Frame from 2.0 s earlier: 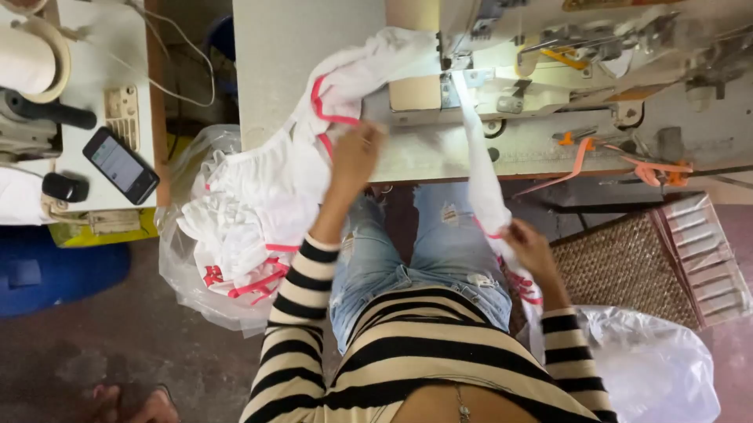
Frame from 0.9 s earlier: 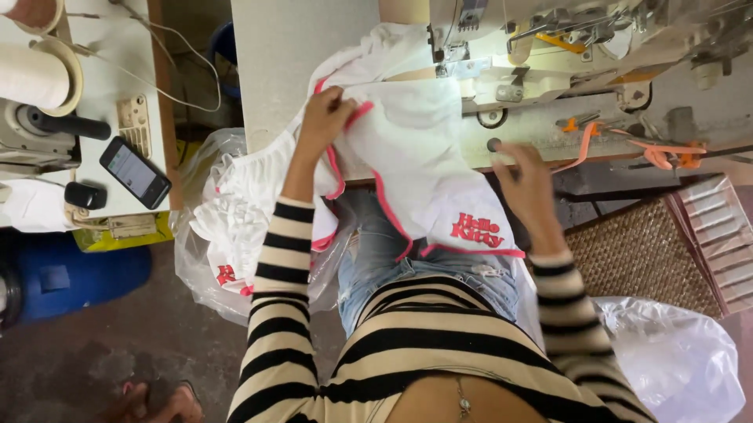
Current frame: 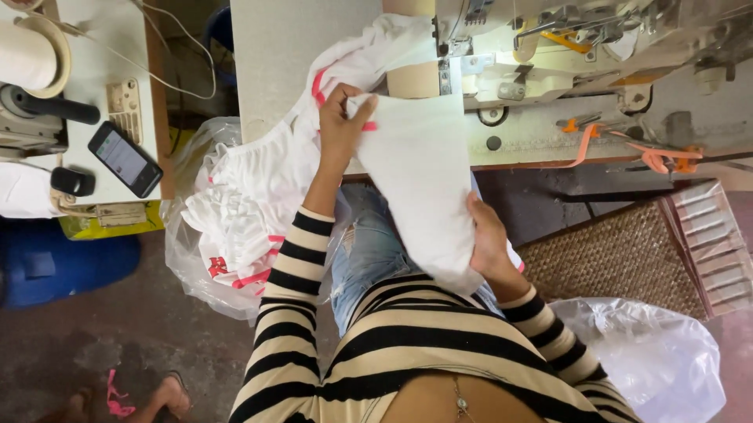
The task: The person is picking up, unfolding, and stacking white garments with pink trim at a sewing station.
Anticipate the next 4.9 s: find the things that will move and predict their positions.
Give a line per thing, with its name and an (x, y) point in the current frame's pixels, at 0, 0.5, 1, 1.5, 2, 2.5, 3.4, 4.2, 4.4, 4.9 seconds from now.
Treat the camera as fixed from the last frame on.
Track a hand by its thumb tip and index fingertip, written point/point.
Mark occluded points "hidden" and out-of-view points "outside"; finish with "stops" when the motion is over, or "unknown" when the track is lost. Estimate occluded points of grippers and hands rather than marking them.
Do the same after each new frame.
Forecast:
white shorts with pink trim: (424, 176) (412, 137) (406, 102) (398, 116) (389, 157) (394, 131) (389, 79) (399, 85) (401, 67) (402, 40)
left hand: (373, 99)/(362, 103) (367, 77)/(358, 87) (357, 16)/(342, 25) (422, 185)/(405, 173) (313, 174)/(319, 188) (311, 136)/(316, 150) (290, 23)/(297, 30) (337, 131)/(332, 135) (331, 104)/(327, 109) (328, 54)/(328, 61)
right hand: (472, 194)/(450, 195) (460, 170)/(462, 189) (448, 132)/(447, 153) (459, 109)/(451, 125) (455, 99)/(445, 120) (459, 152)/(442, 162) (453, 142)/(453, 165) (465, 170)/(449, 193) (461, 186)/(449, 211) (458, 116)/(449, 140)

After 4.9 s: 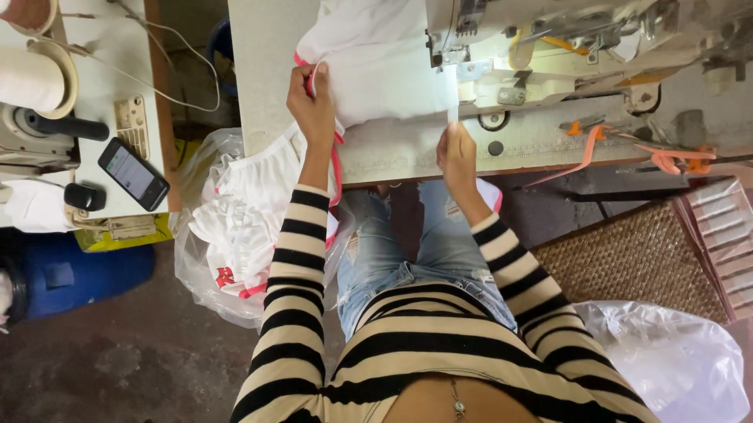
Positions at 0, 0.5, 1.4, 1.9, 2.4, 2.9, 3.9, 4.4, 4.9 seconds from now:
white shorts with pink trim: (371, 65) (359, 61) (357, 54) (357, 54) (357, 54) (357, 54) (357, 54) hidden hidden
white shorts with pink trim: (488, 200) (493, 211) (420, 168) (430, 162) (423, 130) (411, 124) (404, 120) (398, 101) (400, 98)
left hand: (320, 66)/(320, 72) (323, 52)/(323, 57) (379, 108)/(380, 110) (398, 111)/(394, 111) (394, 58)/(381, 65) (380, 51)/(349, 26) (358, 71)/(357, 78) (346, 2)/outside (367, 166)/(360, 158)
right hand: (453, 123)/(445, 147) (507, 233)/(499, 237) (474, 143)/(467, 143) (471, 199)/(458, 200) (458, 159)/(460, 179) (455, 118)/(452, 136) (460, 170)/(460, 190) (455, 144)/(454, 166) (461, 124)/(449, 140)

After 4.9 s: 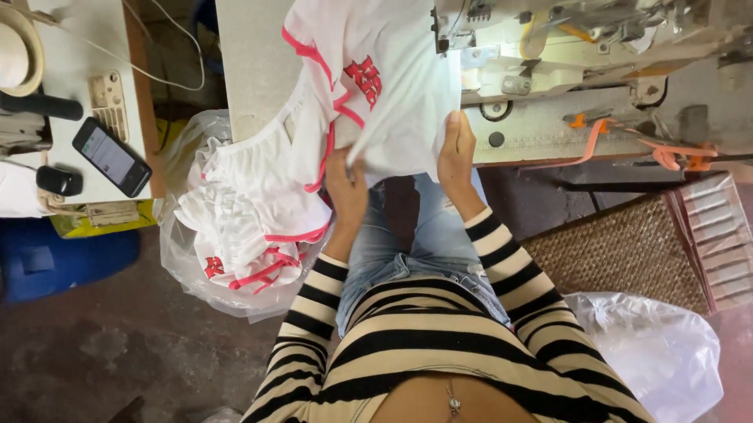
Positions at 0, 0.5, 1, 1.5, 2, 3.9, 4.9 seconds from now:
white shorts with pink trim: (394, 88) (391, 75) (371, 36) (356, 43) (351, 53) (351, 53) hidden
white shorts with pink trim: hidden (501, 250) (494, 218) (489, 196) (389, 185) (408, 121) (401, 115)
left hand: (358, 158)/(351, 149) (329, 89)/(329, 95) (318, 14)/(315, 23) (317, 30)/(263, 13) (349, 92)/(387, 135) unknown
right hand: (457, 117)/(444, 133) (458, 183)/(445, 208) (458, 104)/(445, 131) (505, 237)/(501, 232) (401, 290)/(372, 256) (452, 111)/(445, 129) (460, 166)/(450, 184)

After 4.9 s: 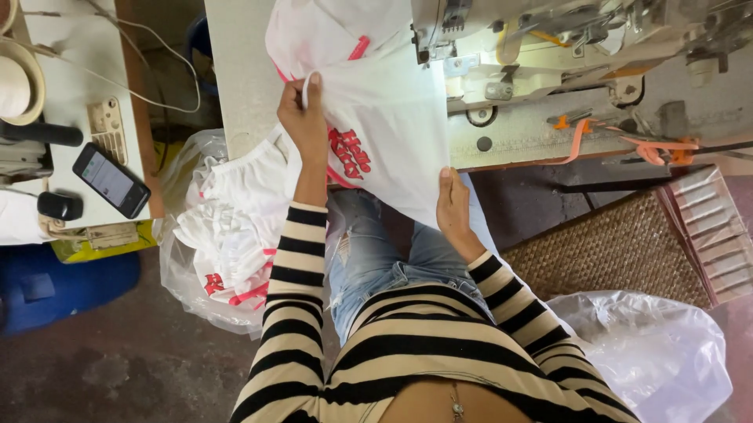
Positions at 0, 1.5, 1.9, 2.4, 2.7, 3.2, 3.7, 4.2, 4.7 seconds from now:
white shorts with pink trim: (386, 123) (367, 70) (367, 51) (343, 42) (337, 45) (337, 45) (337, 45) (337, 45) hidden
white shorts with pink trim: hidden (499, 231) (499, 231) (484, 182) (456, 187) (397, 161) (405, 169) (395, 135) (384, 131)
left hand: (315, 75)/(315, 90) (313, 72)/(310, 78) (336, 27)/(294, 16) (289, 41)/(262, 24) (360, 90)/(393, 129) (366, 76)/(364, 85) (375, 99)/(361, 104) (367, 40)/(342, 56) unknown
right hand: (448, 171)/(440, 189) (447, 171)/(436, 192) (444, 126)/(428, 137) (531, 222)/(543, 230) (405, 285)/(376, 261) (452, 129)/(449, 133) (455, 195)/(458, 216) (447, 156)/(448, 177) (443, 112)/(434, 128)

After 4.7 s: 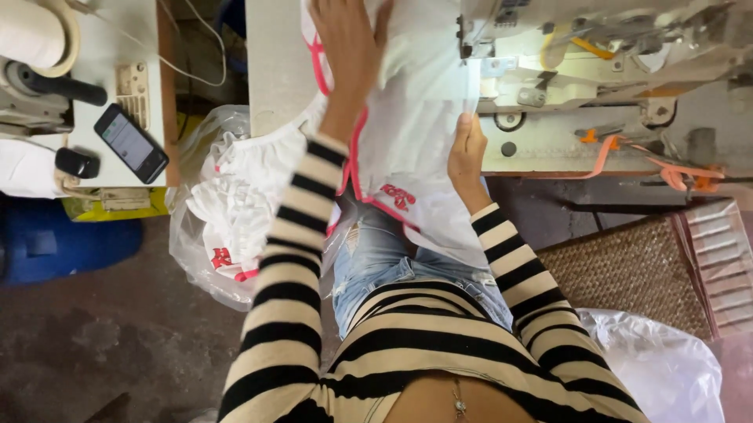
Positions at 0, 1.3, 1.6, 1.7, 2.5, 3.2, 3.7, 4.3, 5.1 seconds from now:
white shorts with pink trim: (412, 129) (416, 100) (406, 87) (405, 86) (408, 58) (386, 33) (325, 19) stops
white shorts with pink trim: hidden hidden hidden hidden (512, 250) (513, 221) (439, 185) (463, 178) (443, 161)
right hand: (469, 117)/(458, 132) (466, 135)/(463, 158) (471, 112)/(456, 118) (471, 118)/(456, 125) (467, 167)/(457, 186) (533, 212)/(527, 215) (371, 272)/(346, 234) (491, 142)/(491, 142) (477, 179)/(465, 181)

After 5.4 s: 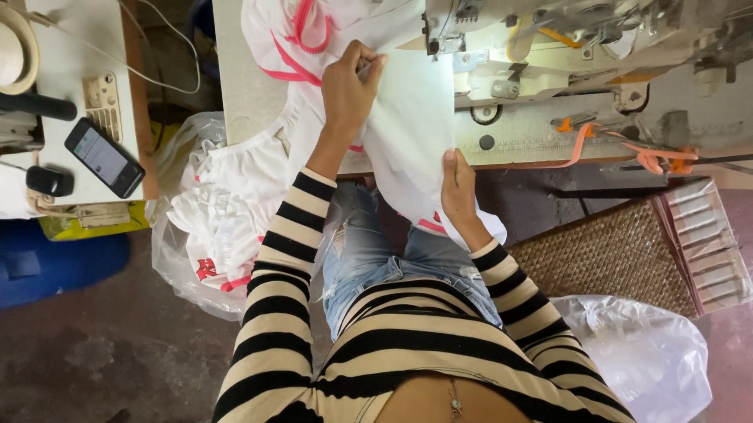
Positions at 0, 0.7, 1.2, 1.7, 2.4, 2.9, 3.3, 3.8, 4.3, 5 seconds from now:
white shorts with pink trim: (414, 135) (402, 103) (388, 118) (377, 108) (387, 99) (376, 89) (370, 54) (366, 35) (362, 43) (362, 43)
white shorts with pink trim: hidden hidden hidden hidden hidden (488, 234) (488, 234) (478, 208) (485, 188) (402, 161)
left hand: (383, 57)/(372, 65) outside (340, 129)/(333, 127) (311, 31)/(310, 44) (348, 155)/(341, 150) (315, 88)/(313, 99) (309, 32)/(306, 53) (355, 27)/outside (467, 190)/(469, 171) (266, 95)/(270, 93)
right hand: (450, 153)/(450, 175) (443, 136)/(432, 146) (450, 116)/(436, 131) (444, 145)/(442, 168) (447, 115)/(433, 125) (451, 184)/(441, 210) (444, 151)/(437, 173) (473, 126)/(458, 133) (470, 207)/(474, 194) (458, 141)/(458, 138)

